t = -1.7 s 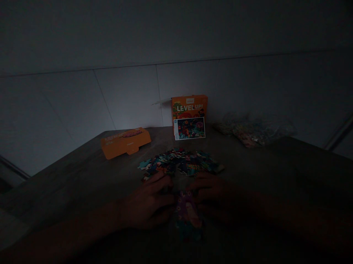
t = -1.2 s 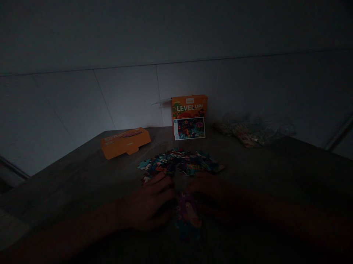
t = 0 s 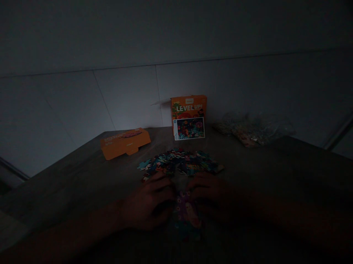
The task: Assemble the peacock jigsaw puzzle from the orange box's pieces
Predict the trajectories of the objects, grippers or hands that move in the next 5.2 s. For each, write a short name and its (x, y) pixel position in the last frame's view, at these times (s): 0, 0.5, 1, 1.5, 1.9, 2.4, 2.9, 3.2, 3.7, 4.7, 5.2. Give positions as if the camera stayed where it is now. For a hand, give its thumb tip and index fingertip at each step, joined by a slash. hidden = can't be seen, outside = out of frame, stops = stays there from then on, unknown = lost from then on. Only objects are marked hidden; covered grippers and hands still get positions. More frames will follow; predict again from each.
left hand: (170, 208)/(178, 204) (169, 211)/(182, 204) (169, 211)/(180, 200) (170, 210)/(181, 201) (171, 209)/(181, 201) (171, 209)/(182, 201) (171, 210)/(181, 204) (169, 205)/(179, 202) (168, 195)/(176, 188) (168, 197)/(177, 191) (168, 197)/(177, 191)
right hand: (198, 208)/(191, 205) (199, 207)/(189, 204) (198, 208)/(189, 204) (198, 207)/(190, 205) (198, 207)/(190, 204) (198, 207)/(190, 205) (198, 208)/(190, 205) (198, 188)/(193, 187) (194, 167)/(188, 153) (195, 161)/(189, 154) (198, 163)/(190, 151)

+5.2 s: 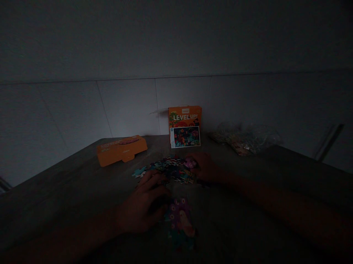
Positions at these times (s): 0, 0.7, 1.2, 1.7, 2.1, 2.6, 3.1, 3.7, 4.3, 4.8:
purple jigsaw piece with feather spots: (190, 163) (184, 202) stops
left hand: (162, 205)/(171, 199) (165, 231)/(182, 223) (165, 212)/(179, 214) (154, 222)/(178, 214) (153, 223)/(177, 214) (153, 223)/(178, 215) (153, 224)/(177, 215) (154, 223)/(178, 214) (153, 224)/(177, 215) (152, 222)/(177, 206)
right hand: (193, 171)/(185, 158) (188, 206)/(181, 197) (190, 215)/(182, 195) (195, 211)/(184, 201) stops

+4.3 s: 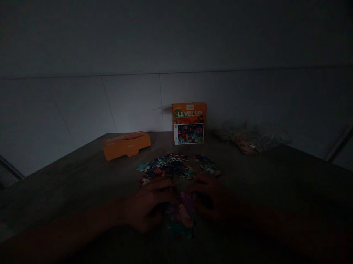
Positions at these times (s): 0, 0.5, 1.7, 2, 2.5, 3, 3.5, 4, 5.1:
left hand: (157, 216)/(181, 208) (157, 215)/(181, 200) (156, 215)/(178, 204) (157, 214)/(175, 212) (157, 214)/(171, 208) (158, 213)/(177, 217) (157, 216)/(172, 220) (158, 183)/(165, 179) (162, 188)/(170, 180)
right hand: (197, 206)/(188, 199) (197, 206)/(186, 198) (197, 206)/(187, 198) (197, 205)/(187, 198) (197, 206)/(186, 197) (197, 207)/(188, 200) (197, 204)/(193, 210) (198, 187)/(190, 177) (209, 180)/(201, 160)

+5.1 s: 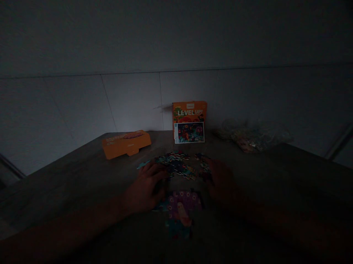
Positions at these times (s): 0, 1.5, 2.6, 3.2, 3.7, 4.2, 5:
dark purple jigsaw piece: hidden (201, 180) (200, 184) (188, 206) (189, 207) (191, 208) (190, 210)
left hand: (162, 187)/(170, 178) (157, 208)/(176, 210) (157, 216)/(177, 221) (164, 245)/(186, 225) (172, 263)/(191, 227) (168, 259)/(192, 228) (166, 256)/(194, 226)
right hand: (210, 179)/(201, 158) (207, 182)/(195, 169) (199, 192)/(192, 174) (197, 224)/(183, 214) (197, 220)/(185, 214) (198, 225)/(187, 216) (197, 227)/(189, 221)

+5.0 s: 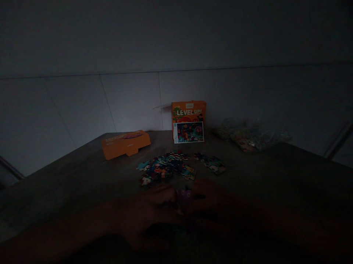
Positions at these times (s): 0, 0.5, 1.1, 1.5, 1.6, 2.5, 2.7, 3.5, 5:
purple jigsaw piece with feather spots: (186, 194) (186, 194) (186, 194) (186, 194) (186, 194) (186, 194) (186, 194) (186, 194) (188, 201)
dark purple jigsaw piece: (189, 210) (190, 209) (192, 208) (192, 208) (191, 208) (193, 210) (192, 211) (192, 213) (192, 218)
left hand: (165, 256)/(193, 225) (167, 256)/(194, 225) (169, 257)/(195, 227) (169, 253)/(197, 226) (169, 254)/(198, 227) (169, 252)/(201, 228) (171, 245)/(196, 225) (157, 189)/(162, 191) (170, 250)/(179, 211)
right hand: (197, 226)/(188, 221) (202, 201)/(192, 192) (204, 196)/(196, 191) (203, 203)/(195, 206) (203, 211)/(196, 217) (206, 214)/(205, 221) (206, 213)/(203, 221) (206, 222)/(208, 225) (201, 256)/(184, 201)

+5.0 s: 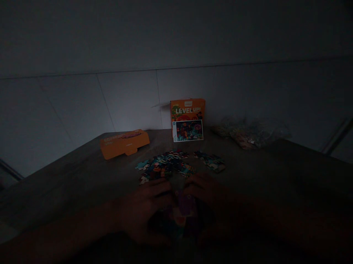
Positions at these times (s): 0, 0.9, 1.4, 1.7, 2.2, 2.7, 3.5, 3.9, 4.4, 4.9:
left hand: (170, 248)/(178, 210) (170, 246)/(178, 209) (173, 244)/(179, 209) (153, 166)/(155, 162) (158, 171)/(152, 163) (159, 176)/(155, 170) (153, 164)/(151, 157) (151, 171)/(157, 167) (156, 169)/(154, 173) (156, 171)/(158, 163)
right hand: (200, 253)/(183, 200) (203, 257)/(181, 198) (204, 256)/(182, 198) (196, 245)/(181, 197) (203, 257)/(181, 194) (187, 211)/(181, 195) (203, 256)/(182, 195) stops

